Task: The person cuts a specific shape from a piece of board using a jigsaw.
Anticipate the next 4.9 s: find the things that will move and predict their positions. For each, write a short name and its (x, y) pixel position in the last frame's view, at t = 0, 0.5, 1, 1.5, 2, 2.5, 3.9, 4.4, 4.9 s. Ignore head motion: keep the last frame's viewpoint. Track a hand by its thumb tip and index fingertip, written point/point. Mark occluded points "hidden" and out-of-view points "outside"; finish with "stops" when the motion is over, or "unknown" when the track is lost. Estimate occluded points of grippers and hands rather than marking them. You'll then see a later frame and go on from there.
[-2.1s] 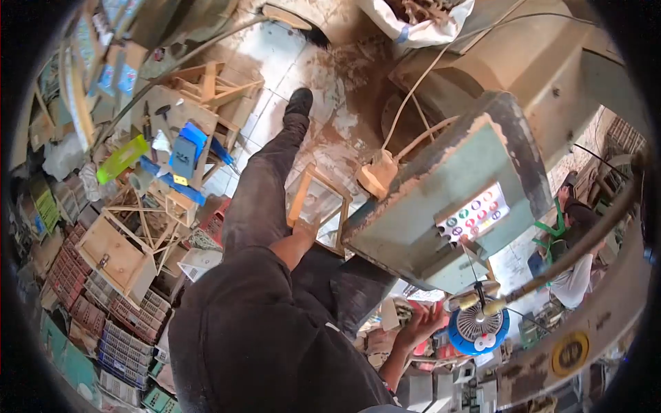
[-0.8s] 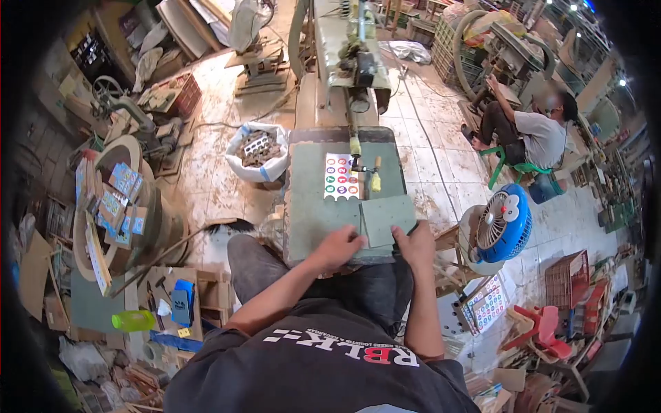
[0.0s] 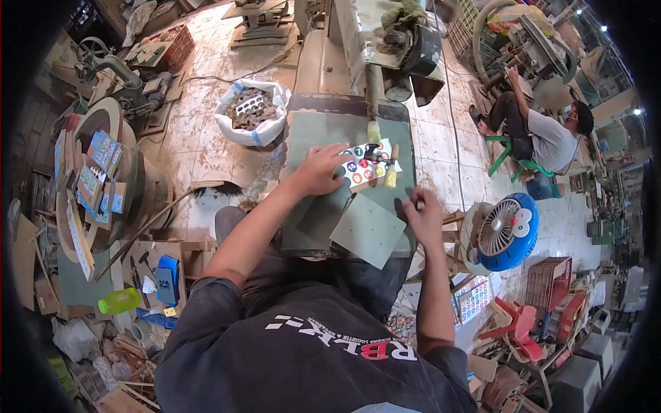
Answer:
white board with colored number circles: (367, 164) (360, 163) (351, 154) (351, 154) (347, 152) (356, 150) (339, 156) (336, 162) (336, 162)
left hand: (342, 179)/(352, 160) (345, 182)/(351, 169) (341, 184)/(338, 165) (338, 178)/(337, 164) (341, 183)/(348, 174) (330, 163)/(322, 158) (333, 195)/(334, 188) (407, 306)/(427, 295) (369, 256)/(375, 231)
right hand: (403, 203)/(414, 196) (369, 191)/(362, 177) (362, 191)/(361, 177) (362, 193)/(362, 180) (361, 184)/(358, 169) (361, 186)/(375, 159) (371, 183)/(373, 175) (428, 285)/(419, 282) (416, 337)/(415, 335)

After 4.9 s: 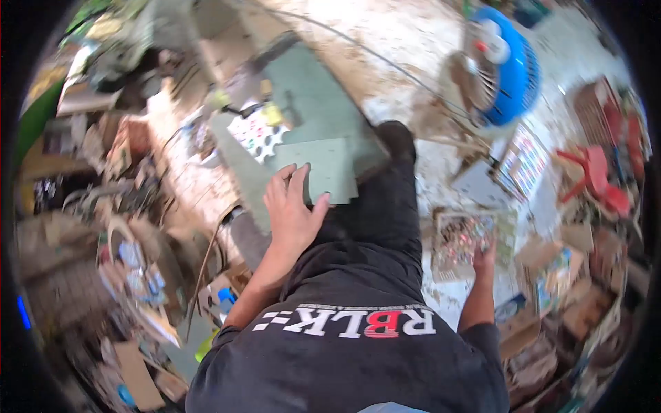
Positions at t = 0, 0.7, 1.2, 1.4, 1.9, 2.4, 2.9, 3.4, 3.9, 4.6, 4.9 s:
white board with colored number circles: (258, 132) (258, 132) (258, 132) (258, 132) (258, 132) (258, 132) (258, 132) (270, 120) stops
green square board with pinholes: (315, 170) (349, 153) (254, 195) (214, 258) (247, 300) (303, 271) stops
dark blue flat case: (232, 313) (232, 313) (232, 313) (232, 313) (232, 313) (232, 313) (232, 313) (232, 313) (232, 313) (232, 313) (255, 262)
left hand: (327, 198)/(308, 171) (311, 185)/(290, 173) (204, 257)/(212, 243) (194, 297)/(199, 292) (230, 320)/(237, 321) (285, 329)/(288, 328) (241, 205)/(234, 204) (256, 190)/(247, 184) (252, 192)/(246, 187) (303, 255)/(309, 264) (306, 252)/(311, 271)
right hand: (485, 237)/(484, 235) (351, 186)/(359, 166) (255, 240)/(262, 216) (249, 250)/(257, 231) (250, 235)/(255, 221) (441, 264)/(443, 263) (310, 103)/(316, 102) (276, 103)/(260, 95) (276, 101)/(265, 91) unknown

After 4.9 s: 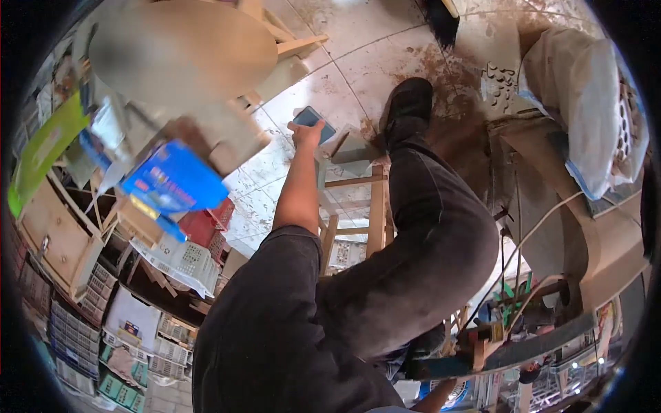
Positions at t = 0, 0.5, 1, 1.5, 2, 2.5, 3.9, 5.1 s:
green square board with pinholes: (307, 192) (307, 192) (307, 192) (307, 192) (310, 168) (312, 151) (331, 163) (260, 353)
dark blue flat case: (314, 125) (330, 116) outside (101, 121) stops
left hand: (324, 122)/(290, 125) (328, 120)/(299, 112) (384, 160)/(376, 100) (85, 98)/(91, 85) (358, 233)/(353, 213) (318, 159)/(305, 149) (323, 159)/(329, 145) (235, 307)/(232, 251)

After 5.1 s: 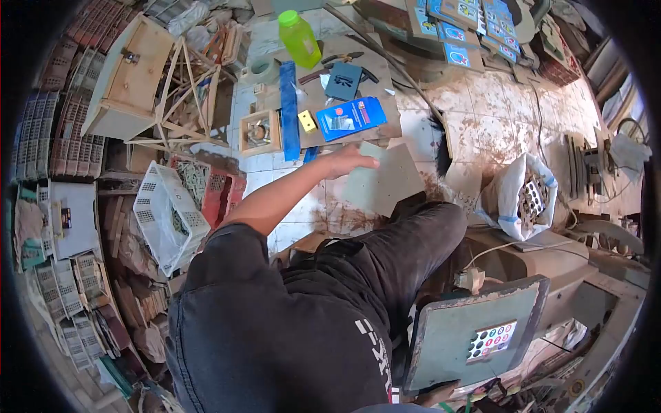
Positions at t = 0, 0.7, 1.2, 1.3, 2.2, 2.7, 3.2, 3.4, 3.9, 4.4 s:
white board with colored number circles: (492, 341) (492, 341) (492, 341) (492, 341) (492, 341) (491, 350) (490, 352) (487, 352) stops
green square board with pinholes: (382, 178) (514, 276) (551, 344) (559, 334) (552, 348) stops
left hand: (377, 160)/(374, 153) (510, 220)/(508, 219) (564, 299)/(559, 295) (568, 303)/(564, 298) (550, 287)/(561, 274) (478, 340)/(499, 344) (486, 268)/(495, 257) (473, 281)/(478, 272) (465, 278)/(472, 276) (473, 298)/(490, 286)
right hand: (462, 380)/(454, 376) (433, 385)/(434, 388) (432, 386)/(432, 389) (433, 386)/(433, 389) (432, 386)/(432, 388) (470, 373)/(484, 373) (467, 362)/(481, 364) (462, 362)/(476, 365) unknown

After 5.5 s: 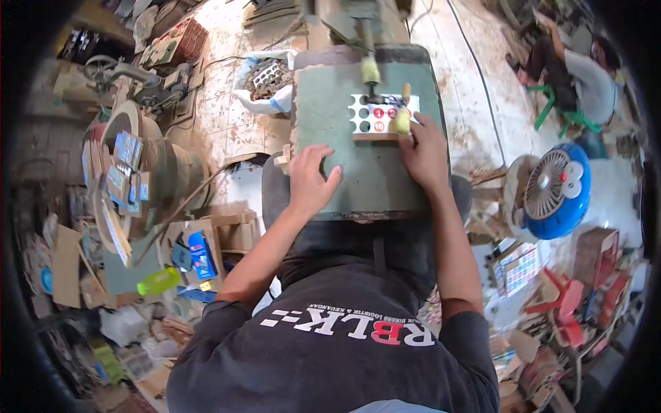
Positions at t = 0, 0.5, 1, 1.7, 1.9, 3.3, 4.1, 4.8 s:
white board with colored number circles: (383, 117) (388, 119) (383, 120) (377, 120) (379, 129) (459, 260) (522, 267) (519, 271)
green square board with pinholes: (346, 25) (346, 25) (346, 25) (346, 25) (346, 25) (346, 25) (364, 21) (326, 57)
left hand: (337, 171)/(327, 149) (393, 106)/(389, 101) unknown

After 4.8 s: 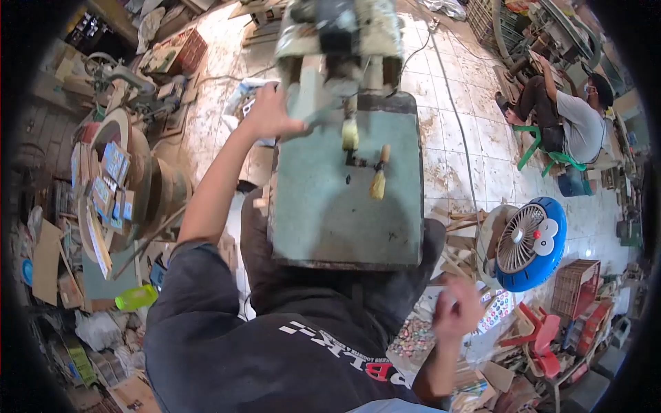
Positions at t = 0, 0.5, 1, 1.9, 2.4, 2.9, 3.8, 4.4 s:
green square board with pinholes: (313, 103) (318, 232) (317, 235) (317, 241) (317, 241) (317, 241) (373, 233) (405, 223)
metal clamp with yellow-tipped brush: (379, 171) (379, 171) (379, 171) (373, 170) (377, 162) (370, 170) (405, 267) (393, 268)
left hand: (301, 124)/(291, 87) (310, 266)/(310, 224) (313, 260)/(307, 225) (373, 167)/(372, 152) (370, 151)/(372, 150) (343, 185)/(345, 167) (333, 192)/(339, 159) (384, 192)/(389, 190)

